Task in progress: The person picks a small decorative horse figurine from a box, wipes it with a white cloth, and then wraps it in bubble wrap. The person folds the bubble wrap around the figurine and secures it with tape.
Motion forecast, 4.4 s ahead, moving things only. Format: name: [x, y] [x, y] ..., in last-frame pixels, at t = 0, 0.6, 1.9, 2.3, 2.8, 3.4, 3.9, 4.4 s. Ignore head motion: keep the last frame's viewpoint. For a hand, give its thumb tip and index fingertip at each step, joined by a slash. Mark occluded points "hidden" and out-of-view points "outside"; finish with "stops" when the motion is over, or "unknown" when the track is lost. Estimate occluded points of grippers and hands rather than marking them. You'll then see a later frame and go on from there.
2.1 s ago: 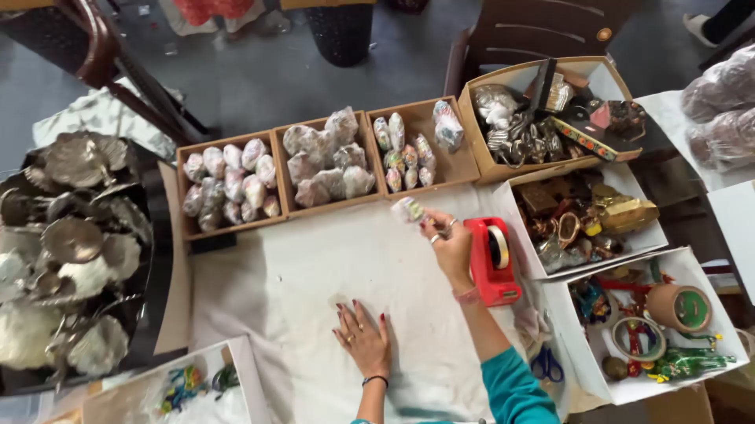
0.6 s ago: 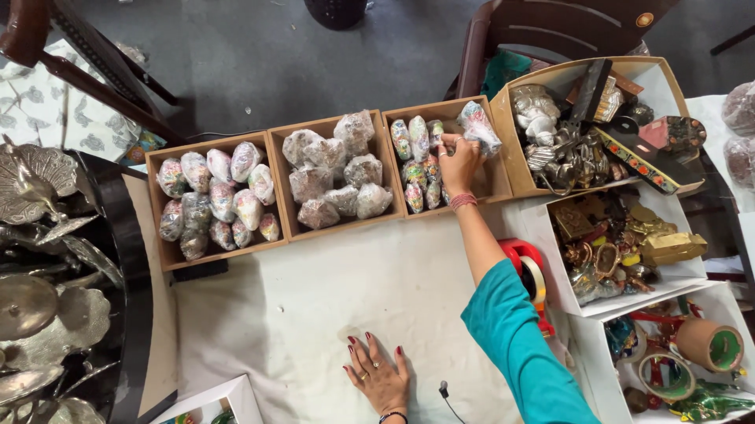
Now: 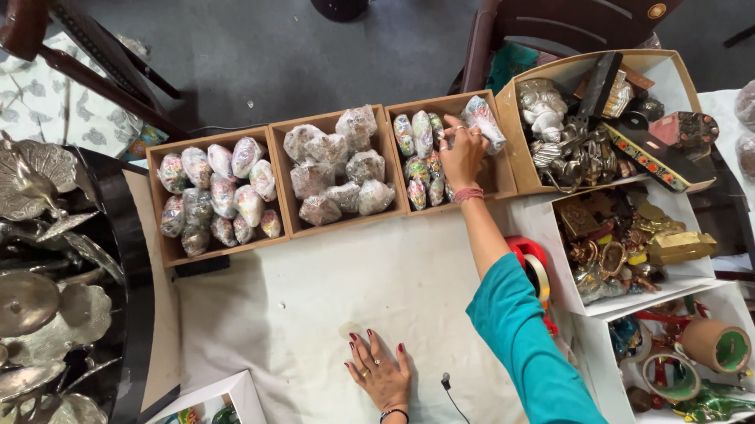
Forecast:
right hand: [443, 140]/[446, 120] [445, 136]/[443, 134] [435, 142]/[441, 123] [447, 143]/[455, 123] [463, 164]/[481, 162] [454, 169]/[463, 159] [479, 173]/[484, 158] [455, 166]/[462, 158]

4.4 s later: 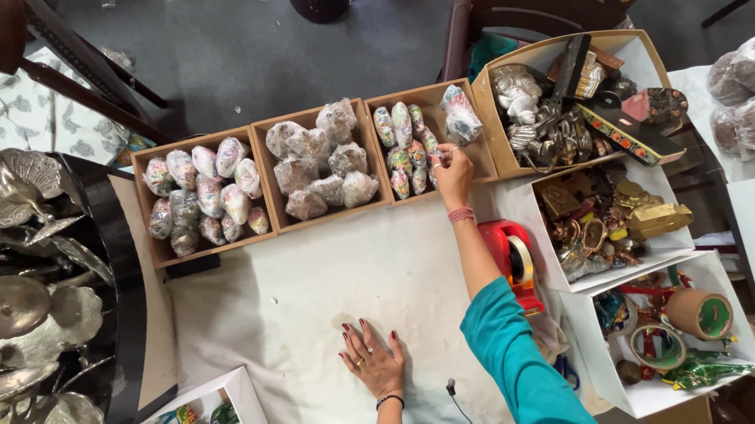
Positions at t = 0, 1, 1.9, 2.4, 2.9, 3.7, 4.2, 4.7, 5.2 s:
small bubble-wrapped figurine: [431, 144] [425, 111] [423, 112] [424, 113] [426, 112] [425, 114] [426, 106] stops
large bubble-wrapped figurine: [460, 115] [460, 115] [460, 115] [460, 115] [460, 115] [460, 115] [457, 108] [461, 107] [454, 99]
right hand: [433, 156]/[439, 147] [426, 123]/[430, 115] [425, 123]/[432, 118] [425, 128]/[436, 114] [425, 130]/[444, 118] [431, 141]/[436, 125] [458, 124]/[475, 105] [465, 119]/[473, 106] [427, 136]/[436, 116]

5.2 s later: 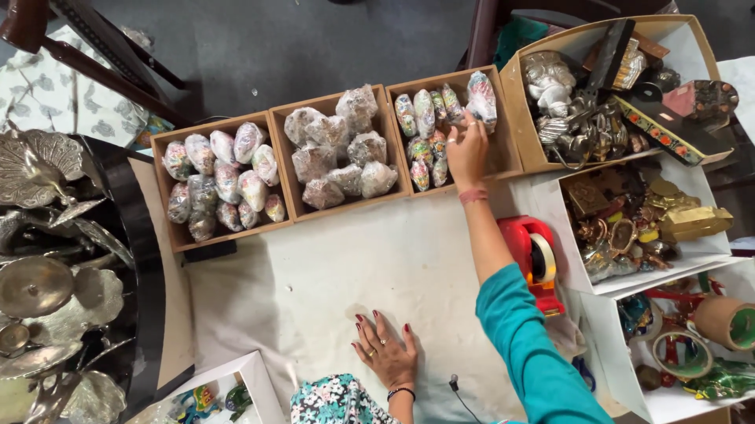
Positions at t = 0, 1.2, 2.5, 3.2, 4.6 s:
teal painted horse figurine: [634, 314] [634, 314] [634, 314] [665, 314] [487, 396]
left hand: [405, 326]/[374, 313] [400, 323]/[367, 313] [440, 394]/[445, 371] [429, 378]/[435, 364] outside/[526, 419]
right hand: [453, 131]/[464, 110] [541, 347]/[545, 340] [639, 357]/[652, 346] [662, 351]/[685, 334] [530, 388]/[516, 394]

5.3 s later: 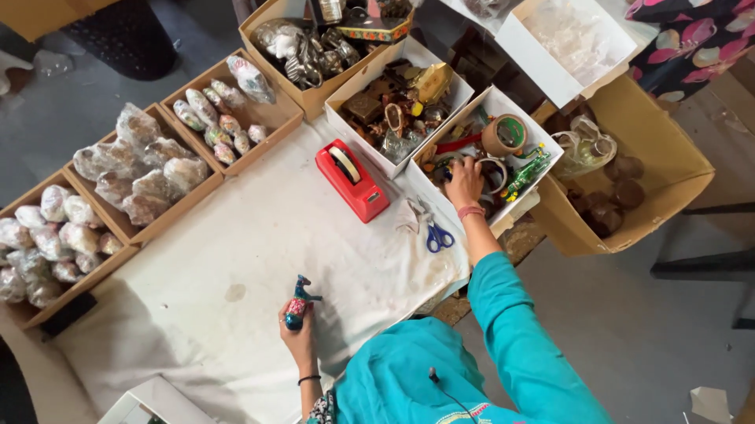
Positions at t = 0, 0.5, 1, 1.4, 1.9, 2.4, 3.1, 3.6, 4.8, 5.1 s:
teal painted horse figurine: [297, 306] [295, 306] [293, 305] [285, 306] [284, 304] [283, 303] [248, 263] [221, 256] [209, 313] [220, 310]
dark blue painted figurine: [452, 172] [473, 162] [459, 172] [453, 169] [456, 170] [443, 190] stops
small white cloth: [409, 217] [409, 217] [409, 217] [409, 217] [409, 217] [409, 217] [248, 256] [204, 249] [208, 280] [241, 261]
left hand: [310, 306]/[295, 300] [306, 307]/[294, 301] [303, 309]/[291, 302] [295, 307]/[287, 304] [295, 307]/[285, 301] [293, 305]/[286, 303] [263, 271]/[246, 254] [235, 261]/[211, 251] [229, 320]/[190, 315] [236, 329]/[206, 311]
right hand: [449, 181]/[452, 164] [488, 167]/[483, 155] [465, 165]/[469, 158] [454, 173]/[463, 159] [460, 173]/[466, 163] [416, 200]/[411, 194] [253, 279]/[230, 267] [222, 275]/[197, 264] [210, 320]/[197, 287] [243, 270]/[229, 257]

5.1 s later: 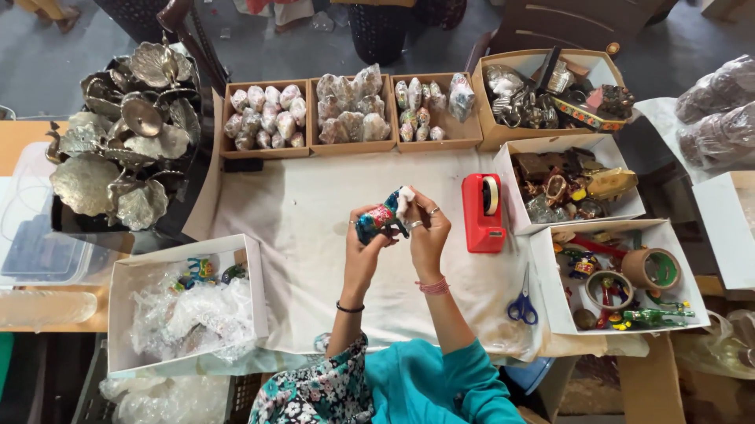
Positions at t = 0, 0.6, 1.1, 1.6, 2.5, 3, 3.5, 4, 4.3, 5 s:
teal painted horse figurine: [379, 218] [374, 219] [381, 223] [373, 221] [383, 225] [379, 218] [381, 222] [384, 229] [367, 218] [380, 198]
small white cloth: [405, 201] [403, 207] [404, 203] [396, 198] [409, 200] [405, 194] [408, 199] [404, 193] [377, 190] [394, 178]
left hand: [385, 235]/[377, 209] [382, 234]/[373, 212] [386, 239]/[380, 217] [377, 233]/[372, 217] [386, 240]/[384, 219] [385, 231]/[381, 212] [385, 237]/[379, 212] [398, 236]/[385, 216] [379, 223]/[363, 201] [386, 216]/[374, 186]
right hand: [413, 203]/[412, 188] [412, 205]/[409, 195] [416, 204]/[410, 195] [404, 206]/[403, 192] [420, 203]/[417, 190] [413, 203]/[411, 192] [419, 204]/[416, 192] [405, 207]/[404, 192] [380, 216]/[373, 196] [385, 217]/[396, 178]

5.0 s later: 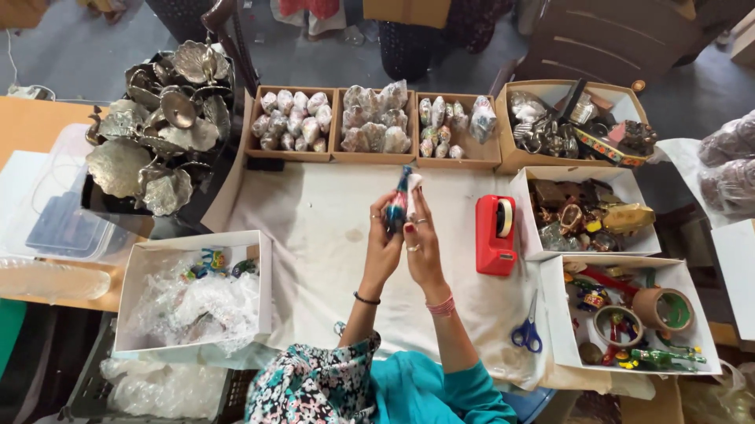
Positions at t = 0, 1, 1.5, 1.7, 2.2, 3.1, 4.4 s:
teal painted horse figurine: [398, 207] [392, 200] [399, 210] [391, 209] [378, 212] [384, 217] [368, 210]
small white cloth: [413, 188] [399, 203] [417, 224] [412, 220] [408, 225] [408, 233] [383, 238]
left hand: [402, 225]/[393, 194] [401, 228]/[387, 190] [400, 231]/[392, 200] [390, 224]/[385, 200] [380, 223]/[376, 204] [389, 228]/[377, 210] [363, 219]/[358, 199]
right hand: [402, 225]/[416, 188] [405, 231]/[403, 210] [420, 219]/[422, 207] [419, 218]/[416, 215] [412, 220]/[414, 215] [410, 226]/[409, 218] [383, 234]/[383, 221]

